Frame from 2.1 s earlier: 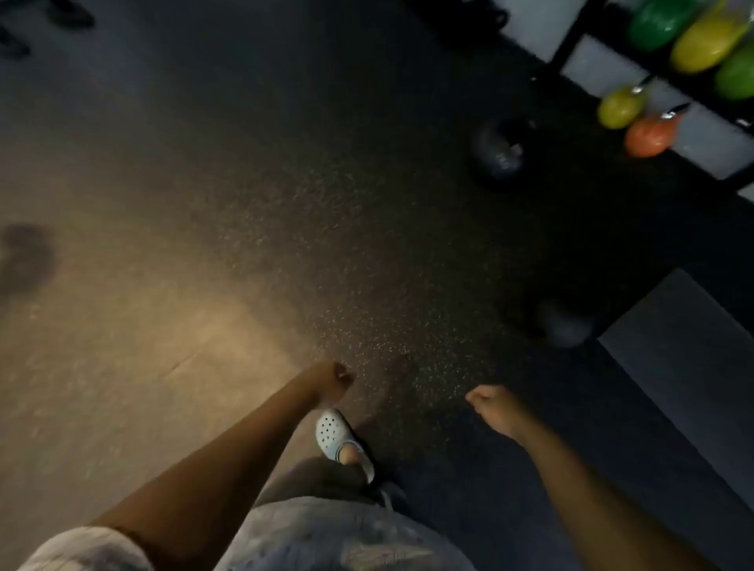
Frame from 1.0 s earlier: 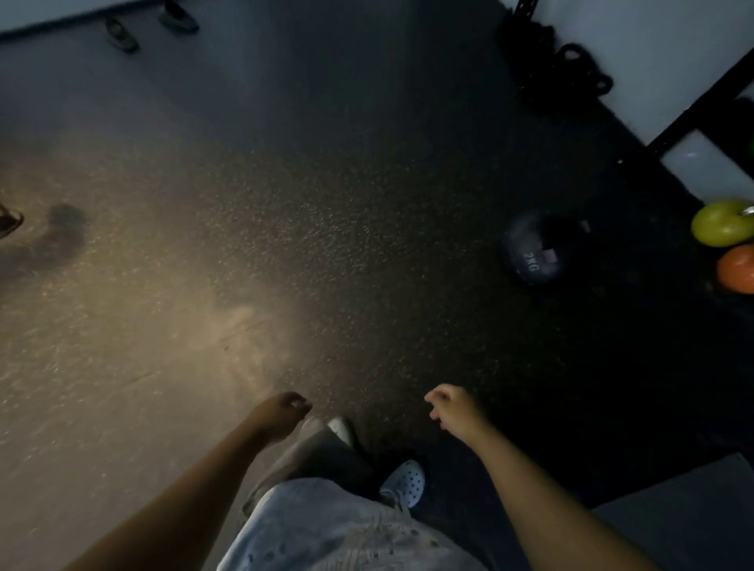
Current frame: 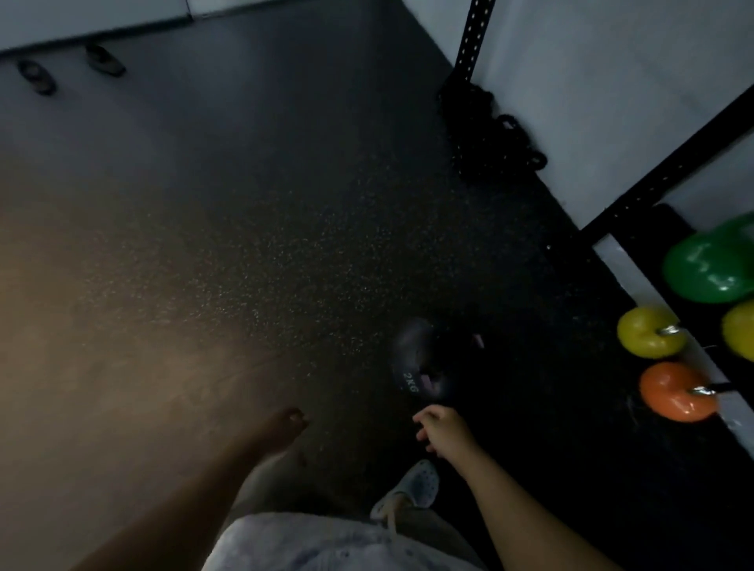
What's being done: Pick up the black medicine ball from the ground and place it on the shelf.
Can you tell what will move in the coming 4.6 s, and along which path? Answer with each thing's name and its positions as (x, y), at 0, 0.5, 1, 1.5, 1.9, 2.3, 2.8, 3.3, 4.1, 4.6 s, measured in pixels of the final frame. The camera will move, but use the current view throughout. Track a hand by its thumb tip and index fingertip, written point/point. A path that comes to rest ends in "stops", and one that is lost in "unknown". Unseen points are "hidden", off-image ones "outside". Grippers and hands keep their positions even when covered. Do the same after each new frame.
black stitched 2 kg medicine ball: (436, 357) (436, 357) (433, 352) (452, 327) (598, 192) outside hidden hidden hidden hidden
left hand: (308, 417)/(308, 421) (395, 338)/(388, 345) (392, 332)/(390, 364) (416, 308)/(424, 322) (541, 143)/(520, 171) outside unknown
right hand: (426, 413)/(417, 420) (495, 343)/(488, 348) (460, 312)/(463, 324) (486, 293)/(484, 304) (712, 157)/(676, 187) outside unknown

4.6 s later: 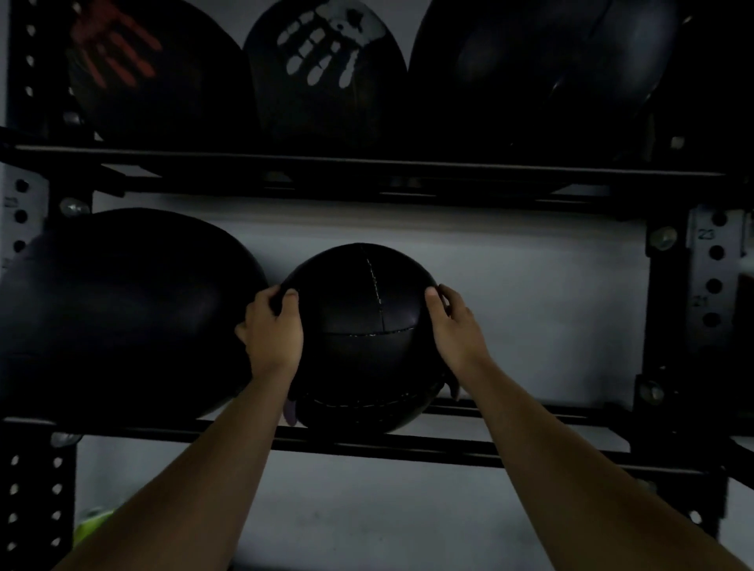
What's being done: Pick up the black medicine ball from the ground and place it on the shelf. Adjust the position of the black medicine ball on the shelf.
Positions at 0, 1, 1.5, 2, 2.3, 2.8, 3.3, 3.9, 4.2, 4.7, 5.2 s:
black stitched 2 kg medicine ball: (364, 339) (400, 275) stops
large black medicine ball with orange tab: (542, 73) (542, 73) (534, 64) (533, 69) (538, 67) (571, 21) outside outside (742, 254) (630, 323) (598, 337)
left hand: (288, 290)/(281, 286) (500, 204)/(498, 199) outside outside outside outside outside outside/(611, 10) (705, 179)/(547, 194) (561, 271)/(481, 273) (609, 288)/(531, 248)
right hand: (433, 286)/(435, 284) (627, 190)/(605, 201) outside outside outside outside outside outside outside outside (686, 289)/(672, 258)

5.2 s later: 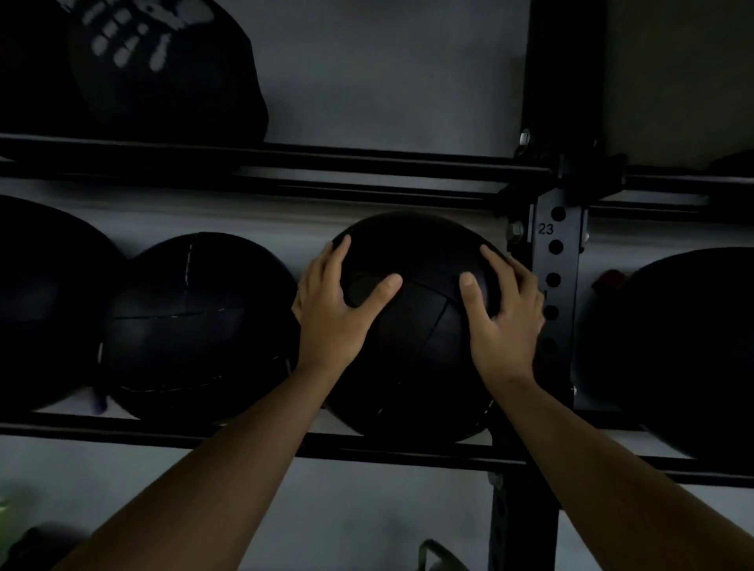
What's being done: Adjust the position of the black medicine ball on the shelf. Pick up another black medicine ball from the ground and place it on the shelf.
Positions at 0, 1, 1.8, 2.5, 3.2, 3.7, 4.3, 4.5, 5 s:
large black medicine ball with orange tab: (410, 327) (412, 287) stops
left hand: (393, 276)/(349, 237) (409, 499)/(433, 444) unknown
right hand: (470, 278)/(482, 249) (473, 442)/(487, 377) unknown

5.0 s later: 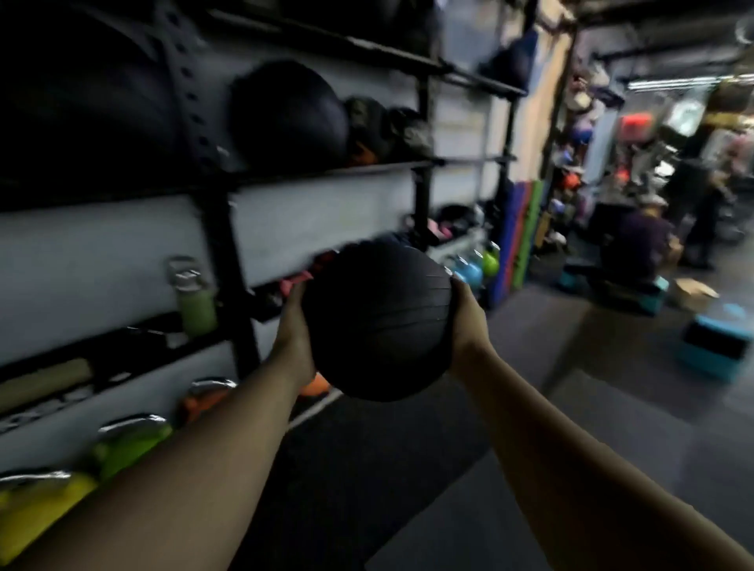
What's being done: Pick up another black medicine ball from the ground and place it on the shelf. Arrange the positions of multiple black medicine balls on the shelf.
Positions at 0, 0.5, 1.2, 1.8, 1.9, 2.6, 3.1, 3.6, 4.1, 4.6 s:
large black medicine ball with orange tab: (77, 106) (77, 106) (77, 106) (77, 106) (77, 106) (77, 106) (77, 106) (127, 35) (122, 44) (101, 49)
small black ribbed slam ball: (379, 320) (60, 121) outside outside outside outside outside outside stops
left hand: (306, 275)/(337, 281) outside outside outside outside outside outside (66, 24)/(38, 1) (85, 51)/(13, 11) (78, 47)/(9, 16)
right hand: (435, 265)/(417, 275) (128, 58)/(123, 78) outside outside outside outside outside (100, 27)/(91, 16) (111, 48)/(123, 31) (109, 42)/(119, 34)

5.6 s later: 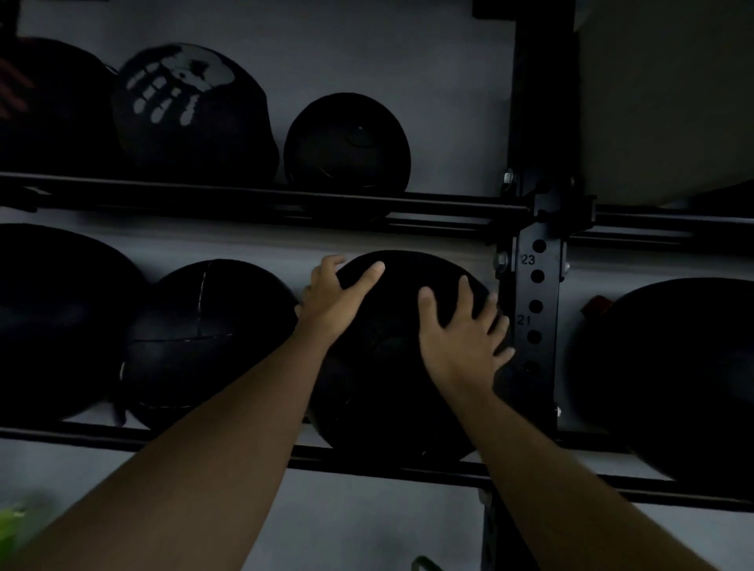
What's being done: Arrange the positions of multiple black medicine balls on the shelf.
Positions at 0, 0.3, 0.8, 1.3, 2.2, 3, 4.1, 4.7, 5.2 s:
black stitched 2 kg medicine ball: (206, 344) (206, 344) (206, 344) (206, 344) (206, 344) (206, 344) (164, 345) (174, 345) (175, 346)
large black medicine ball with orange tab: (403, 357) (409, 354) (401, 358) (406, 358) (402, 360) (402, 357) (428, 349) stops
left hand: (388, 259)/(357, 264) (387, 260)/(359, 268) (388, 260)/(359, 256) (380, 268)/(350, 263) (384, 291)/(340, 277) (321, 288)/(309, 270) (161, 284)/(155, 285) (162, 268)/(170, 280) (181, 282)/(189, 260)
right hand: (429, 292)/(463, 276) (434, 287)/(454, 270) (422, 296)/(465, 279) (425, 260)/(439, 256) (426, 278)/(438, 261) (381, 296)/(401, 272) (206, 276)/(239, 264) (188, 287)/(213, 268) (203, 299)/(235, 279)

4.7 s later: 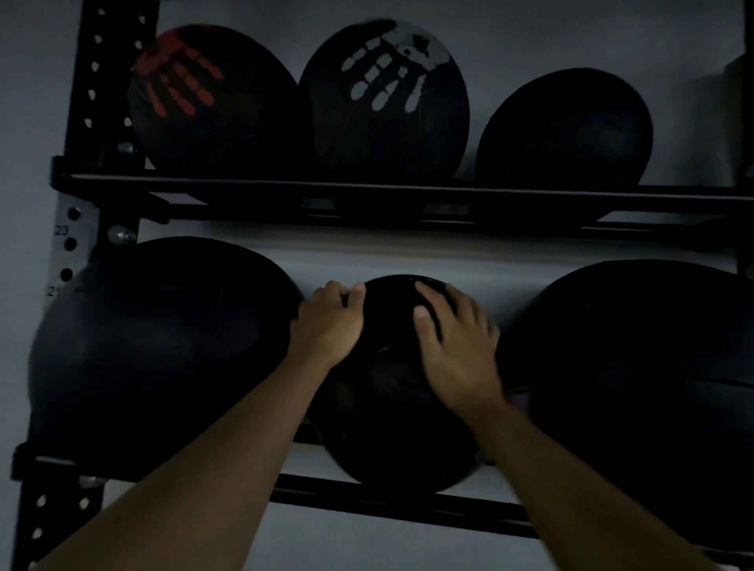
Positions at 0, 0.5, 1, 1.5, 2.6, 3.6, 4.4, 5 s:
black stitched 2 kg medicine ball: (401, 383) (407, 384) (412, 383) (403, 384) (431, 373) stops
large plain black medicine ball: (165, 353) (165, 353) (165, 353) (165, 353) (204, 358) (210, 357) (225, 288) (225, 288)
left hand: (363, 285)/(353, 299) (416, 304)/(393, 276) (411, 289)/(368, 284) (405, 298)/(371, 277) (76, 252)/(118, 244) (106, 253)/(118, 245) (524, 185)/(506, 166) (584, 80)/(566, 63)
right hand: (420, 311)/(418, 285) (445, 325)/(451, 298) (444, 292)/(429, 280) (441, 291)/(433, 279) (148, 282)/(213, 255) (177, 265)/(234, 238) (667, 136)/(655, 128) (663, 74)/(663, 70)

